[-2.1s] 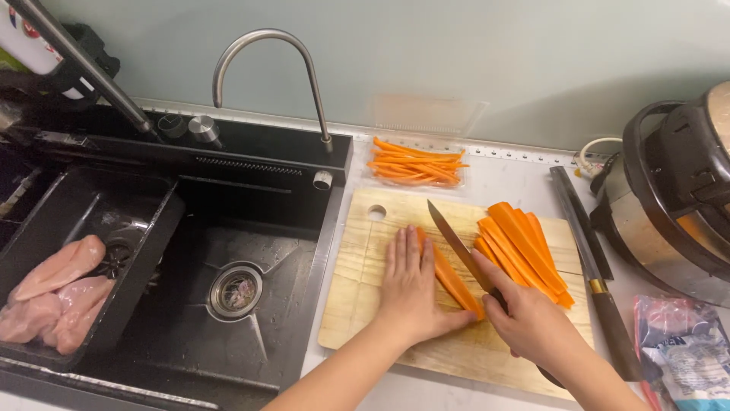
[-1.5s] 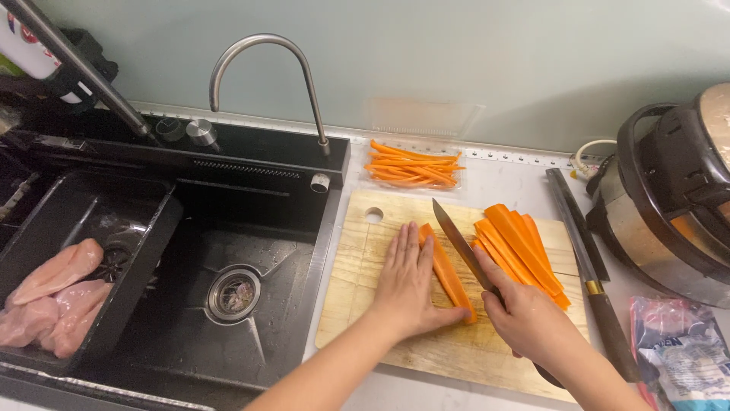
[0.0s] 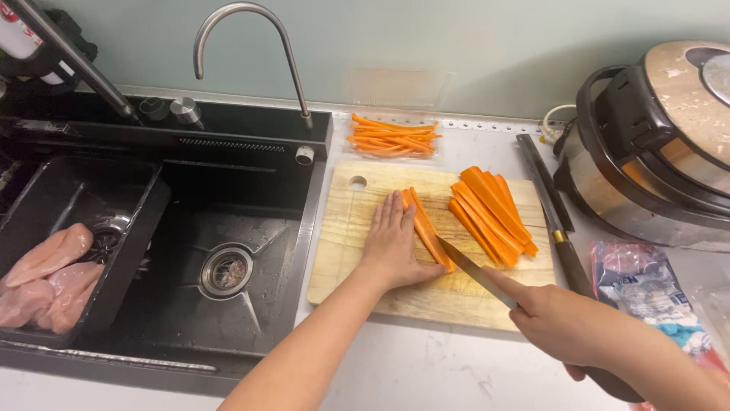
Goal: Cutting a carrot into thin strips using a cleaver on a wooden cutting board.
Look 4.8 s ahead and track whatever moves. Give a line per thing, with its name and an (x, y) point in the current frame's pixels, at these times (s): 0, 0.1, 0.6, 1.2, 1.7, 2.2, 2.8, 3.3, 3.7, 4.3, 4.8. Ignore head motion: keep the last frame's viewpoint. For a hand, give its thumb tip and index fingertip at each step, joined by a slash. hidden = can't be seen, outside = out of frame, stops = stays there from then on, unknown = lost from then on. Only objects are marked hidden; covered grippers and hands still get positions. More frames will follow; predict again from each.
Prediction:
kitchen knife with dark handle: (519, 308) (526, 313) (569, 315) (459, 236) (465, 241) (520, 305) (509, 265) (459, 236) (458, 239) (517, 303) (559, 326)
right hand: (521, 312)/(485, 268) (529, 316)/(492, 269) (579, 340)/(537, 295) (451, 237)/(441, 206) (464, 240)/(444, 207) (520, 307)/(486, 265) (500, 275)/(479, 236) (449, 240)/(438, 205) (460, 239)/(435, 203) (514, 307)/(481, 262) (562, 334)/(528, 294)

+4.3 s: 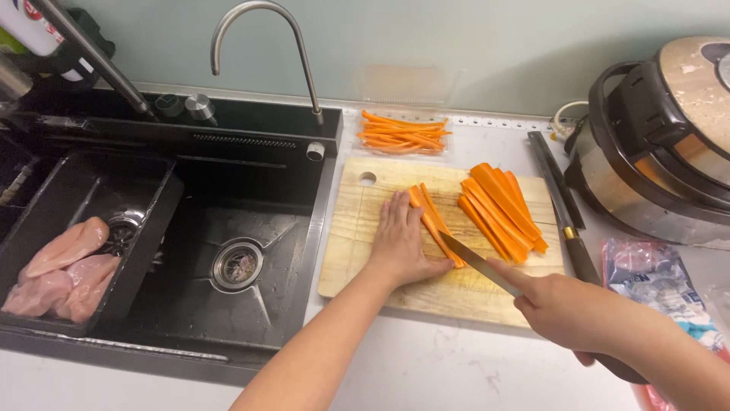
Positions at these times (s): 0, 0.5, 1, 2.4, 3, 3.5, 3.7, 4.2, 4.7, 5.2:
kitchen knife with dark handle: (526, 298) (569, 322) (469, 234) (499, 267) (568, 334) (483, 246) (467, 239) (460, 232) (488, 257) (539, 310)
left hand: (451, 265)/(415, 204) (452, 265)/(416, 205) (448, 256)/(417, 207) (447, 257)/(417, 205) (447, 255)/(416, 204) (406, 201)/(401, 205) stops
right hand: (523, 301)/(490, 257) (571, 330)/(537, 290) (459, 236)/(448, 204) (499, 272)/(468, 235) (567, 343)/(530, 295) (471, 250)/(460, 211) (460, 241)/(443, 208) (460, 234)/(437, 200) (488, 261)/(459, 222) (538, 314)/(499, 270)

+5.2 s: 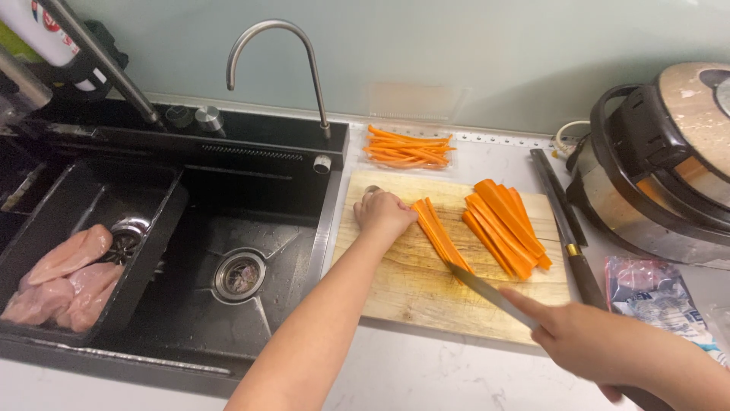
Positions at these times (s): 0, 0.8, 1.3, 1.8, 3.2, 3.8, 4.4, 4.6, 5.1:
kitchen knife with dark handle: (543, 329) (544, 264) (556, 244) (571, 245) (470, 247) (464, 239) (520, 302) (543, 333) (508, 269)
carrot slab: (440, 236) (434, 252) (411, 149) hidden hidden hidden hidden hidden hidden
left hand: (415, 216)/(406, 218) (404, 258)/(404, 240) (387, 152)/(395, 132) (487, 198)/(505, 194) (444, 267)/(424, 215) stops
right hand: (543, 334)/(503, 288) (535, 270)/(526, 239) (554, 261)/(552, 229) (564, 248)/(560, 216) (462, 250)/(455, 216) (463, 240)/(447, 205) (518, 304)/(490, 265) (541, 334)/(509, 294) (502, 273)/(481, 236)

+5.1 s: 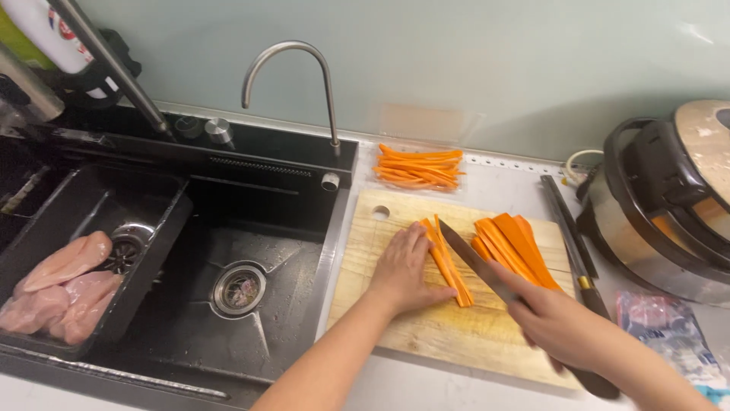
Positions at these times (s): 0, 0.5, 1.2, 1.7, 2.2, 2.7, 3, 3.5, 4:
kitchen knife with dark handle: (516, 300) (474, 269) (493, 293) (552, 373) (508, 295) (471, 271) (479, 275) (535, 348) (559, 333)
right hand: (509, 305)/(488, 265) (468, 271)/(456, 235) (496, 294)/(468, 258) (556, 377)/(518, 327) (497, 298)/(478, 257) (463, 273)/(451, 237) (472, 275)/(456, 239) (537, 351)/(501, 301) (555, 346)/(521, 303)

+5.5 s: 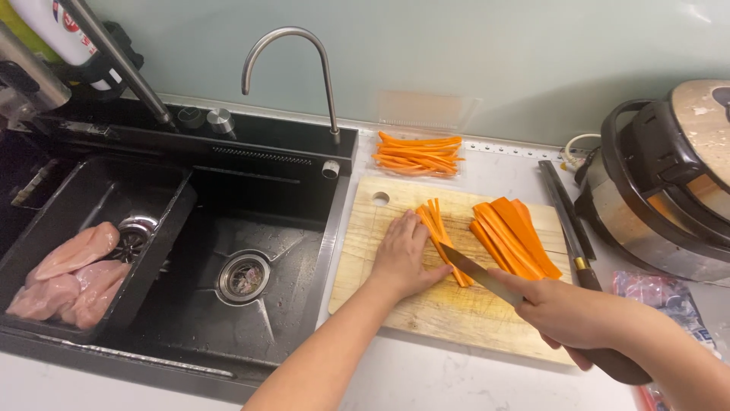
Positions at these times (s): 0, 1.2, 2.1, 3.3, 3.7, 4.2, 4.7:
kitchen knife with dark handle: (526, 301) (548, 274) (573, 247) (482, 265) (475, 263) (474, 259) (510, 311)
left hand: (448, 270)/(424, 227) (413, 260)/(416, 233) (451, 176)/(463, 163) (445, 270)/(433, 230) (445, 270)/(429, 226) stops
right hand: (524, 305)/(492, 266) (539, 275)/(529, 245) (567, 254)/(563, 221) (474, 268)/(467, 229) (468, 266)/(461, 232) (472, 258)/(454, 221) (506, 311)/(485, 270)

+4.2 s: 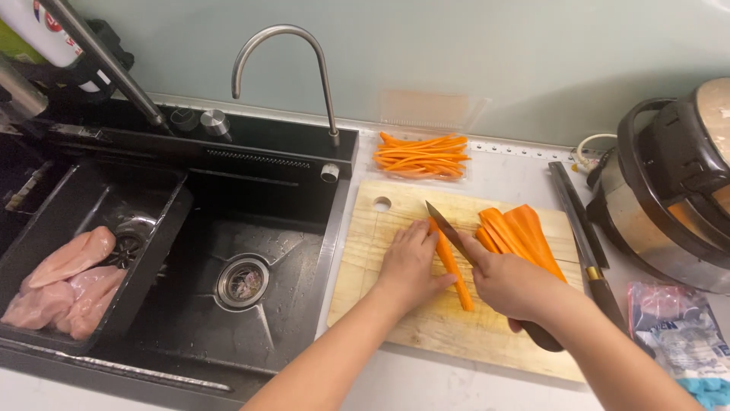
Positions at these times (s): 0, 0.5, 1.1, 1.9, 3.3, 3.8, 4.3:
kitchen knife with dark handle: (484, 269) (522, 326) (593, 375) (479, 260) (492, 285) (471, 268) (502, 318)
left hand: (451, 279)/(435, 230) (453, 278)/(434, 231) (446, 263)/(432, 229) (429, 230)/(423, 229) (427, 227)/(421, 225) stops
right hand: (482, 269)/(462, 228) (518, 326)/(495, 281) (596, 396)/(552, 352) (472, 258)/(459, 223) (483, 286)/(472, 242) (474, 275)/(454, 232) (502, 323)/(475, 272)

